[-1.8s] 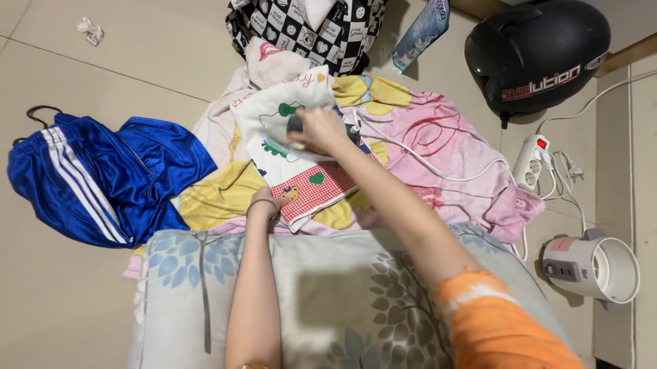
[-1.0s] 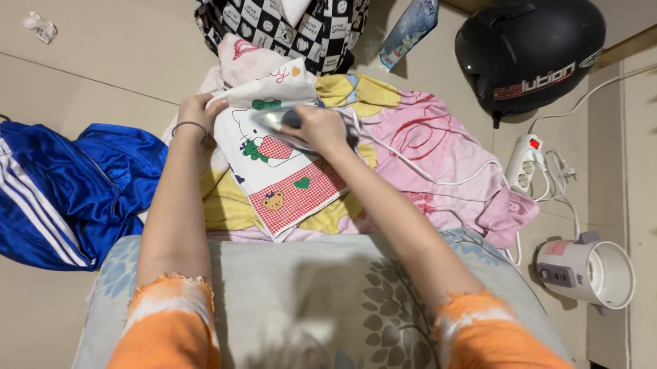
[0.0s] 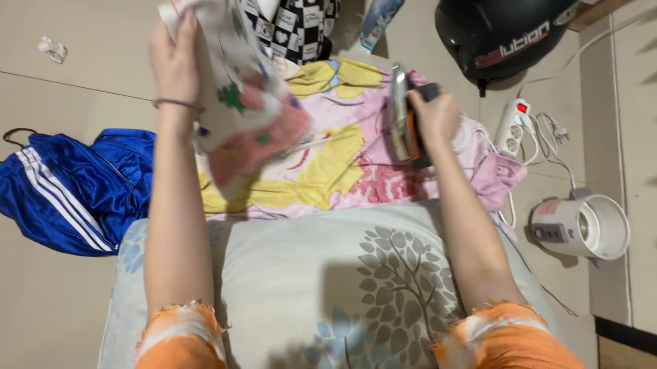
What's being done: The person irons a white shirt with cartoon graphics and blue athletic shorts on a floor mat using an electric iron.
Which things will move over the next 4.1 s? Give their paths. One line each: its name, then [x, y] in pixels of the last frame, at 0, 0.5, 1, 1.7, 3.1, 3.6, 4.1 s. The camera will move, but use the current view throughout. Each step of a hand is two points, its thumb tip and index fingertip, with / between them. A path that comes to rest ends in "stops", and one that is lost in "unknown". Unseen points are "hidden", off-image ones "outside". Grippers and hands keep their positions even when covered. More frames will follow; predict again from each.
electric iron: [409, 118] [449, 133] [334, 168] [329, 166] [348, 156] [346, 160] [375, 146]
white Hello Kitty shirt: [241, 97] [297, 150] [292, 143] [291, 135] [292, 145] [289, 144] [302, 148]
left hand: [189, 20]/[194, 18] [358, 177]/[345, 164] [268, 172]/[253, 173] [266, 118]/[254, 128] [267, 180]/[252, 176] [236, 192]/[227, 188] [240, 178]/[225, 160]
right hand: [410, 95]/[431, 97] [449, 111]/[464, 113] [317, 169]/[329, 151] [319, 180]/[330, 164] [341, 139]/[358, 134] [316, 137]/[334, 136] [360, 124]/[377, 125]

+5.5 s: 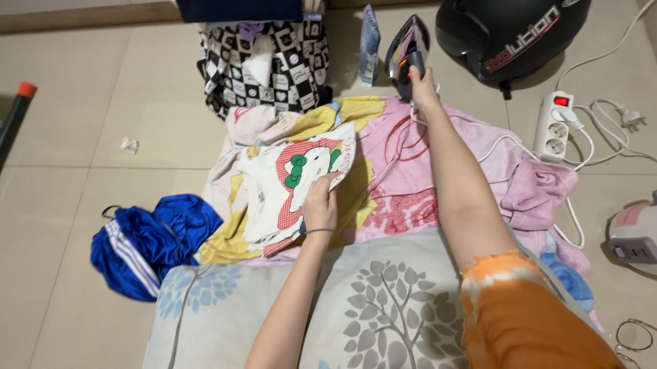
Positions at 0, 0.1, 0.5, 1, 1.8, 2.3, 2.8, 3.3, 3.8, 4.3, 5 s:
electric iron: [409, 59] [410, 59] [410, 64] [399, 78] stops
white Hello Kitty shirt: [298, 187] [297, 190] [297, 215] [284, 223] outside [157, 29] [180, 73] stops
blue athletic shorts: [152, 244] [152, 244] [152, 244] [152, 244] [152, 244] [152, 244] [150, 231] [306, 252] [330, 272] [325, 263] [334, 239]
left hand: [333, 189]/[337, 176] [330, 195]/[334, 182] [321, 228]/[326, 216] [260, 215]/[268, 202] outside [178, 265]/[140, 274] [139, 219]/[137, 211] [248, 240]/[267, 224] [306, 271]/[307, 245] [228, 256]/[248, 237] [249, 255]/[274, 237]
right hand: [413, 67]/[417, 67] [414, 66]/[418, 67] [415, 65]/[423, 71] [333, 227]/[310, 185] unknown

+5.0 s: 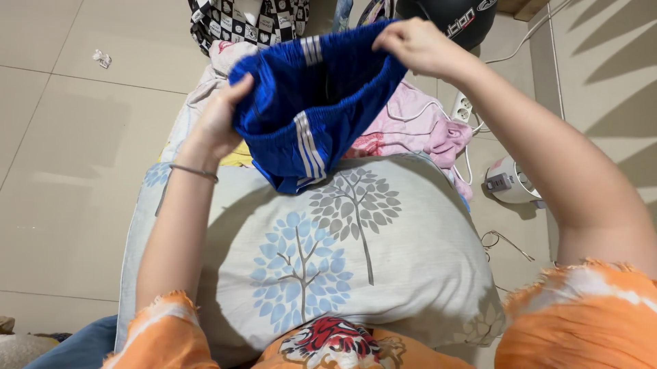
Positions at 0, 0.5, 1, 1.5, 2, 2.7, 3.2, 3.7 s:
blue athletic shorts: [308, 108] [349, 69] [373, 47] [317, 115] [313, 124] [294, 122] stops
light blue refill pouch: [342, 15] [342, 15] [342, 15] [342, 15] [342, 15] [342, 15] [358, 17] [348, 40]

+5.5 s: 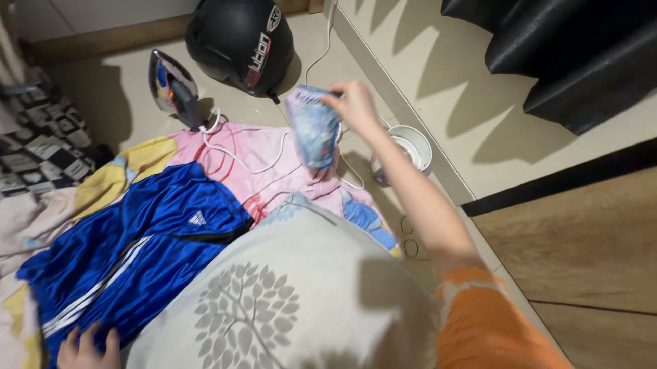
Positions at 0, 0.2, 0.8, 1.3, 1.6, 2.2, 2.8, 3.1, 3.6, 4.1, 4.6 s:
electric iron: [176, 90] [176, 90] [176, 90] [176, 90] [161, 73] [130, 178] [118, 256] [149, 200] [150, 212] [121, 286] [228, 186]
blue athletic shorts: [133, 256] [133, 256] [133, 256] [133, 256] [133, 256] [145, 237] [141, 238] [133, 246] [135, 241] [138, 235] [138, 235]
light blue refill pouch: [314, 127] [346, 67] [377, 50] [368, 47] stops
right hand: [324, 100]/[326, 97] [356, 44]/[359, 39] [394, 33]/[393, 33] [191, 105]/[199, 73] [167, 91]/[177, 81] [132, 179]/[147, 162] [108, 274]/[117, 249] [132, 193]/[150, 180] [135, 204]/[152, 190] [111, 301]/[117, 283] [215, 177]/[232, 168]

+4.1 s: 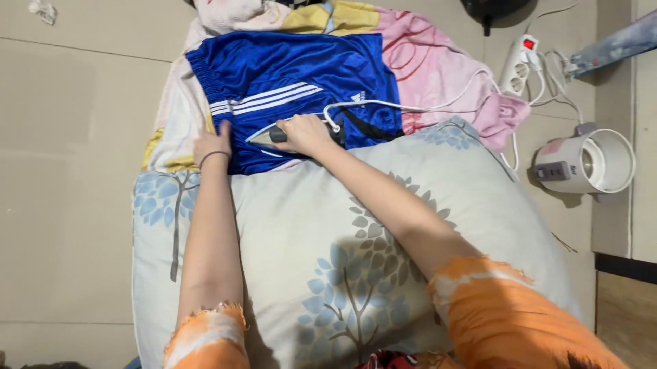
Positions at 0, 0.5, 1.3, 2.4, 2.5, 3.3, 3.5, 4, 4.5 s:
electric iron: [291, 136] [416, 109] [502, 78] [354, 95] [306, 115] [268, 52] [289, 56] [278, 155] [408, 47]
blue athletic shorts: [293, 97] [293, 97] [294, 105] [261, 109] [257, 108] stops
left hand: [220, 122]/[202, 133] [230, 133]/[222, 118] [400, 152]/[402, 125] [236, 158]/[225, 175] [232, 163]/[225, 176] [291, 141]/[243, 144] [281, 141]/[235, 136] [159, 112]/[147, 108] [283, 106]/[265, 98]
right hand: [276, 143]/[285, 132] [407, 92]/[426, 93] [505, 63]/[506, 78] [338, 85]/[354, 72] [295, 114]/[304, 97] [257, 47]/[273, 35] [285, 29]/[307, 24] [254, 168]/[264, 149] [432, 45]/[409, 58]

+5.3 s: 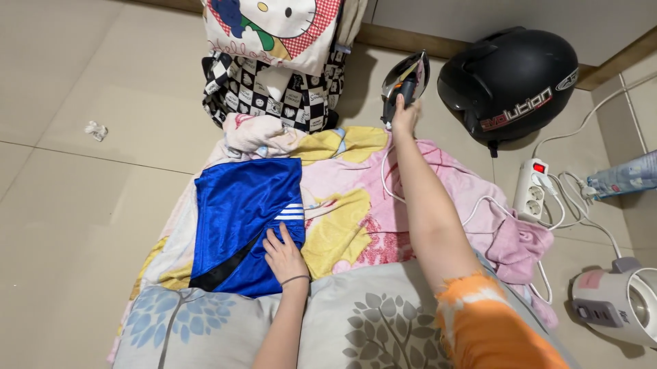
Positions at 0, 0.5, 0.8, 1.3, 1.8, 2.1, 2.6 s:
electric iron: [404, 87] [422, 106] stops
blue athletic shorts: [248, 225] [267, 231] [384, 195] outside outside [266, 9] [266, 9]
left hand: [287, 245]/[280, 224] [288, 251]/[289, 227] [329, 241]/[329, 220] outside outside/[240, 10] [280, 28]/[283, 25] [437, 136]/[436, 127]
right hand: [400, 95]/[412, 93] [298, 206]/[296, 204] [388, 171]/[400, 153] outside outside [336, 38]/[365, 3] [492, 181]/[503, 168]

